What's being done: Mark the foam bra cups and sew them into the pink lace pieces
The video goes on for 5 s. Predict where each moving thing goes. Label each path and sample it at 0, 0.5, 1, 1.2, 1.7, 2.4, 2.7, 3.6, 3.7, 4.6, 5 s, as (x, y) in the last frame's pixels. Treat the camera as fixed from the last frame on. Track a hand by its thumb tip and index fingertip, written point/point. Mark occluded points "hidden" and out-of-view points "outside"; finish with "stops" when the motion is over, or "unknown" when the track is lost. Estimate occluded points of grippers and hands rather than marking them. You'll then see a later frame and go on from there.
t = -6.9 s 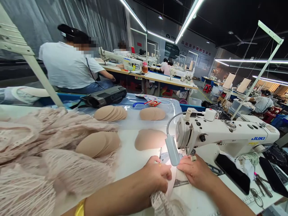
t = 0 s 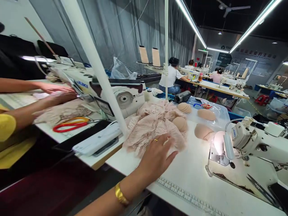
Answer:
pink lace piece: (169, 139) (160, 152) (186, 191) (191, 188) (193, 172) (197, 172) (211, 186) (205, 149) (205, 149) (205, 147) (211, 159)
beige foam bra cup: hidden hidden hidden hidden hidden (195, 136) (196, 176) (208, 159) (208, 159) (212, 161) (211, 160)
left hand: (173, 151)/(176, 143) (164, 144)/(166, 146) (196, 166)/(193, 173) (202, 165)/(198, 172) (198, 146)/(192, 150) (199, 131)/(195, 129) (199, 167)/(192, 166) (202, 161)/(206, 169) (203, 160)/(205, 167) (212, 161)/(216, 168) (213, 156)/(215, 162)

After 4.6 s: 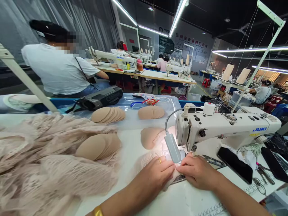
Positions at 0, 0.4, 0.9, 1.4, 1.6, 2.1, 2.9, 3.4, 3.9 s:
pink lace piece: (155, 160) (168, 167) (169, 167) (166, 157) (160, 163) (142, 194) (153, 214) (155, 212) (157, 207)
beige foam bra cup: (169, 169) (170, 167) (171, 167) (167, 158) (164, 169) (148, 213) (158, 209) (160, 206) (165, 203)
left hand: (169, 170)/(175, 174) (170, 162)/(174, 167) (171, 158)/(174, 164) (167, 157)/(168, 163) (158, 178)/(168, 174) unknown
right hand: (186, 170)/(178, 174) (185, 167)/(181, 169) (185, 166)/(182, 169) (182, 166)/(179, 166) (169, 175)/(170, 163) (161, 214)/(161, 206) (167, 214)/(177, 172) (169, 210)/(179, 172) (173, 204)/(181, 170)

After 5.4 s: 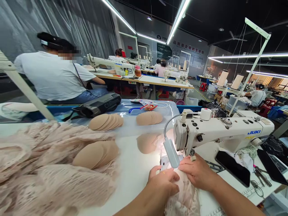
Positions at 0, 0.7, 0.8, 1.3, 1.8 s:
pink lace piece: (182, 192) (184, 196) (182, 194) (174, 188) (175, 181)
beige foam bra cup: (181, 183) (182, 185) (182, 184) (176, 178) (176, 171)
left hand: (172, 193)/(179, 181) (169, 199)/(179, 183) (167, 202)/(173, 200) unknown

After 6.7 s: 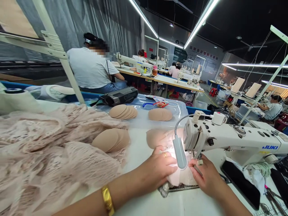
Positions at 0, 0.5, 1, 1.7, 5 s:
pink lace piece: (178, 167) (177, 166) (174, 165) (173, 146) hidden
beige foam bra cup: (179, 167) (177, 166) (175, 165) (173, 146) hidden
metal thread snips: (225, 179) (225, 179) (225, 179) (225, 179) (211, 171)
left hand: (167, 173)/(170, 176) (173, 181)/(170, 186) (173, 166)/(173, 172) (181, 123)/(177, 124) (140, 150)/(134, 155)
right hand: (193, 168)/(189, 170) (186, 180)/(183, 185) (188, 170)/(185, 175) (189, 168)/(186, 172) (212, 168)/(208, 171)

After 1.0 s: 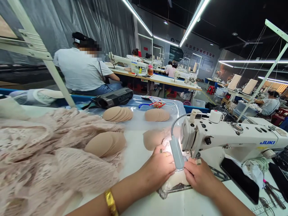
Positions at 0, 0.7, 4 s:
pink lace piece: (173, 165) (171, 146) hidden
beige foam bra cup: (174, 165) (171, 146) hidden
metal thread snips: (218, 174) (218, 174) (210, 169)
left hand: (172, 166)/(172, 172) (179, 123)/(175, 123) (135, 153)/(130, 158)
right hand: (187, 169)/(185, 174) (189, 167)/(186, 171) (212, 165)/(207, 169)

